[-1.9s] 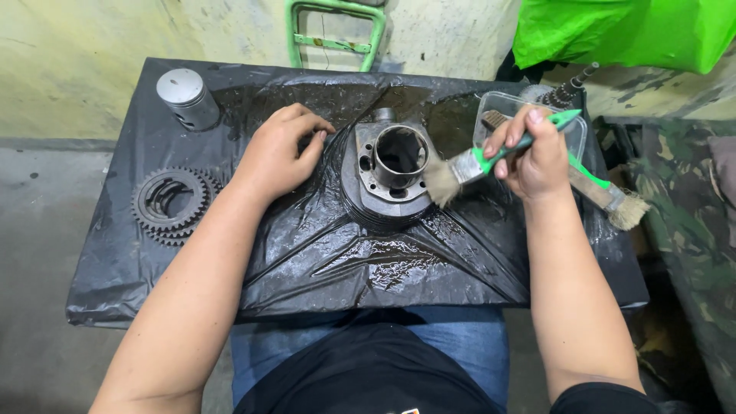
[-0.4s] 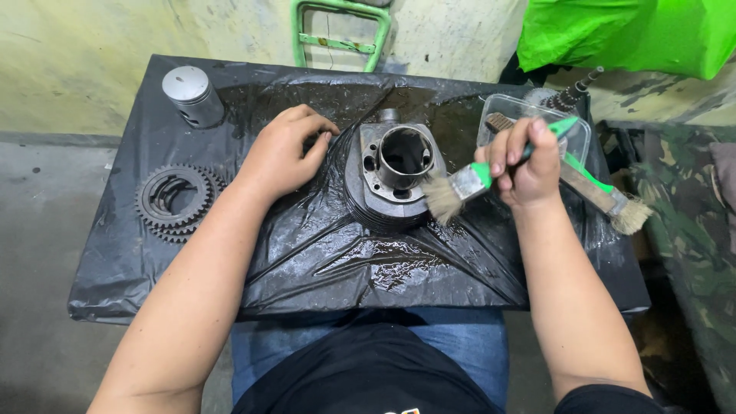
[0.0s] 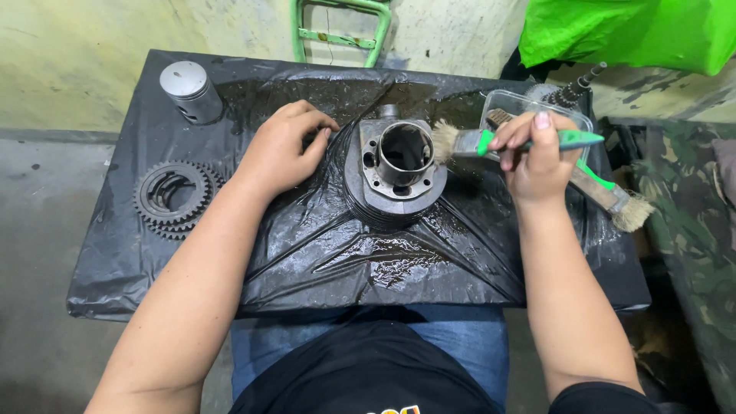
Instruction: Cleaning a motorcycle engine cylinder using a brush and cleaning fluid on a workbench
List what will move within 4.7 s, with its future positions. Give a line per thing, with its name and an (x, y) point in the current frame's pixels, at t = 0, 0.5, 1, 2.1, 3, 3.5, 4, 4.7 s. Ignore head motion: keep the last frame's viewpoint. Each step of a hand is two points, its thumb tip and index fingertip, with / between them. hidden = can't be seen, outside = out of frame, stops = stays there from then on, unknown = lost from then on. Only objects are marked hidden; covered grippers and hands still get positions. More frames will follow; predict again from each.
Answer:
green-handled paintbrush: (506, 141) (498, 173) (476, 186) (471, 184) (495, 172) (503, 171) (502, 160) (491, 155)
right hand: (542, 112)/(515, 148) (536, 132)/(511, 176) (503, 150)/(483, 194) (502, 142)/(482, 184) (534, 125)/(511, 171) (549, 128)/(517, 172) (544, 135)/(505, 167) (528, 100)/(504, 142)

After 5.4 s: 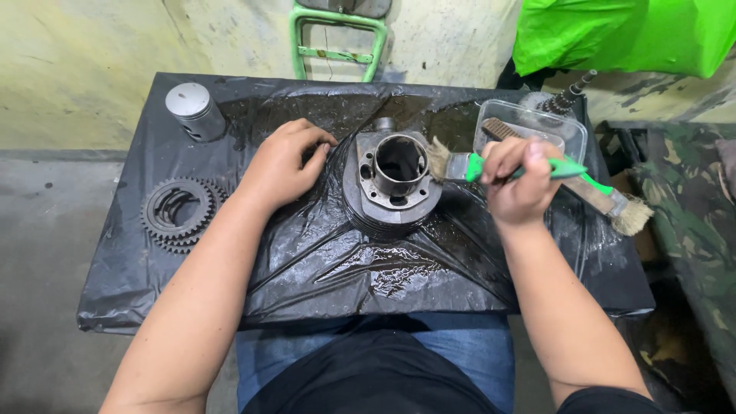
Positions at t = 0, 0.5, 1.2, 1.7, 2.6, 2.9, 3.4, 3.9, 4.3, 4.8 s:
green-handled paintbrush: (497, 167) (491, 172) (486, 145) (474, 125) (497, 148) (490, 139) (492, 144) (497, 150) (483, 136) (490, 143)
left hand: (327, 148)/(332, 142) (328, 149)/(333, 142) (328, 148)/(333, 144) (328, 146)/(334, 142) (328, 148)/(334, 143) (329, 149)/(335, 143) (329, 149)/(335, 143) (328, 149)/(334, 143) (324, 145)/(334, 129) (339, 153)/(326, 89)
right hand: (533, 145)/(506, 178) (527, 121)/(512, 163) (509, 121)/(488, 152) (480, 121)/(477, 123) (525, 118)/(509, 135) (506, 121)/(493, 132) (522, 123)/(502, 135) (525, 118)/(504, 135) (501, 117)/(490, 129) (511, 118)/(495, 137)

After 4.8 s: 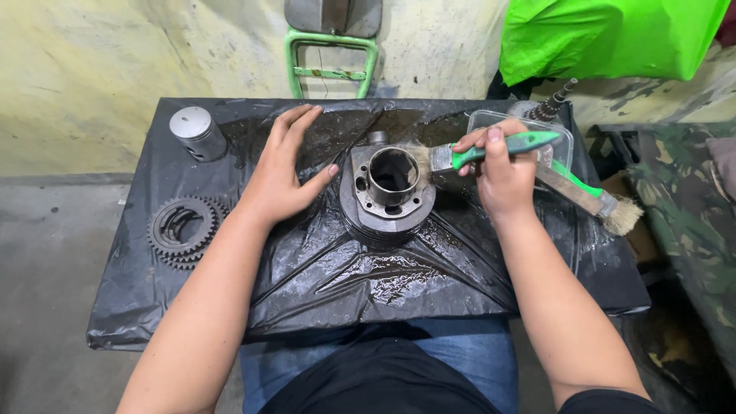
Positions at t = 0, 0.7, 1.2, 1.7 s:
left hand: (334, 168)/(320, 109) (347, 188)/(322, 103) (305, 161)/(299, 94) (324, 158)/(333, 153)
right hand: (495, 128)/(482, 147) (502, 125)/(488, 142) (515, 123)/(496, 143) (501, 128)/(494, 147)

